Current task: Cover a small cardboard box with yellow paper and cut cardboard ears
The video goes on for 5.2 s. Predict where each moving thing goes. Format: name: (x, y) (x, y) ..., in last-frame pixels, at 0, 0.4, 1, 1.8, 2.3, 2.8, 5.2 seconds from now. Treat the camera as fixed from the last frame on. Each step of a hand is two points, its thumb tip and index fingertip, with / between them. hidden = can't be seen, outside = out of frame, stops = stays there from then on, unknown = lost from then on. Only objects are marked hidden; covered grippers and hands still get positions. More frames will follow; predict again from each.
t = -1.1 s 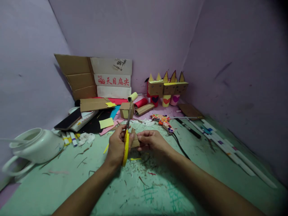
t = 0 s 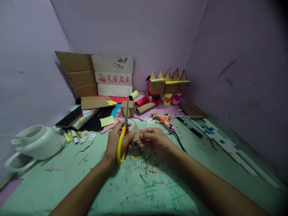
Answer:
scissors with yellow and red handles: (125, 129) (126, 129) (132, 134) (132, 134) (131, 132) (128, 129) (132, 139)
small triangular cardboard piece: (136, 134) (137, 133) (141, 137) (141, 137) (141, 140) (142, 134) (148, 129)
left hand: (137, 130)/(131, 126) (138, 134)/(131, 126) (139, 140)/(136, 130) (139, 140)/(136, 130) (140, 141)/(136, 131) (140, 138)/(134, 128) (132, 144)/(140, 136)
right hand: (140, 137)/(140, 133) (139, 138)/(139, 134) (140, 131)/(140, 135) (140, 132)/(140, 135) (141, 131)/(142, 134) (142, 135)/(143, 135) (148, 132)/(146, 131)

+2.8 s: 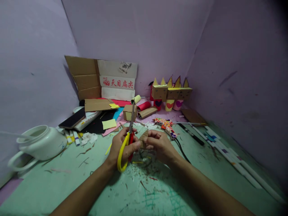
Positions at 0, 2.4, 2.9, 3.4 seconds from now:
scissors with yellow and red handles: (130, 133) (134, 144) stops
small triangular cardboard piece: (144, 139) (150, 134) (151, 134) (153, 133)
left hand: (142, 143)/(136, 133) (134, 148)/(142, 141) unknown
right hand: (144, 140)/(145, 140) (150, 138)/(149, 136) stops

